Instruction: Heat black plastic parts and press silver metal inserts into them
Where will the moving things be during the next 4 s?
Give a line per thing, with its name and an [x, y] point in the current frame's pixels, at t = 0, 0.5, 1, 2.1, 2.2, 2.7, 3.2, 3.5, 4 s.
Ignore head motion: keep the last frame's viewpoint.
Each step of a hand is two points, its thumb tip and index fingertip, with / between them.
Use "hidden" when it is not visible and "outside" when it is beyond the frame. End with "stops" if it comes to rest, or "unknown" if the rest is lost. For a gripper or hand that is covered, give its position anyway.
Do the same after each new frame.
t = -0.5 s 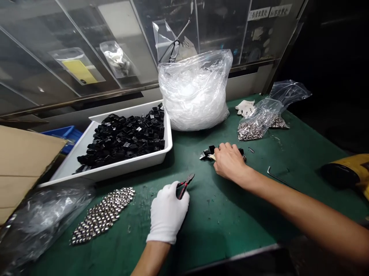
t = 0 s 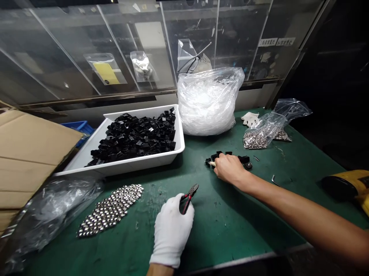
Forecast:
red-and-black handled cutting pliers: [189, 197] [193, 200] [197, 202] [186, 220] [190, 221] [199, 233] [193, 215] [205, 220] [214, 226]
beige-handled pliers: [213, 164] [220, 203] [217, 217] [221, 203] [222, 209] [228, 231] [248, 202] [238, 195] [243, 205]
small black plastic part: [208, 162] [208, 183] [211, 195] [207, 202] [208, 208] [213, 226] [202, 198] [213, 202] [225, 207]
left hand: [187, 204]/[187, 202] [188, 210]/[180, 197] [193, 212]/[186, 201] [185, 232]/[189, 219] [186, 233]/[191, 222] [194, 245]/[197, 242] [197, 222]/[198, 222] [212, 227]/[213, 233] [218, 233]/[220, 239]
right hand: [216, 168]/[218, 167] [219, 200]/[213, 205] [212, 216]/[206, 221] [214, 208]/[210, 200] [215, 213]/[210, 207] [223, 231]/[217, 232] [233, 204]/[233, 198] [222, 211]/[222, 194] [228, 215]/[228, 203]

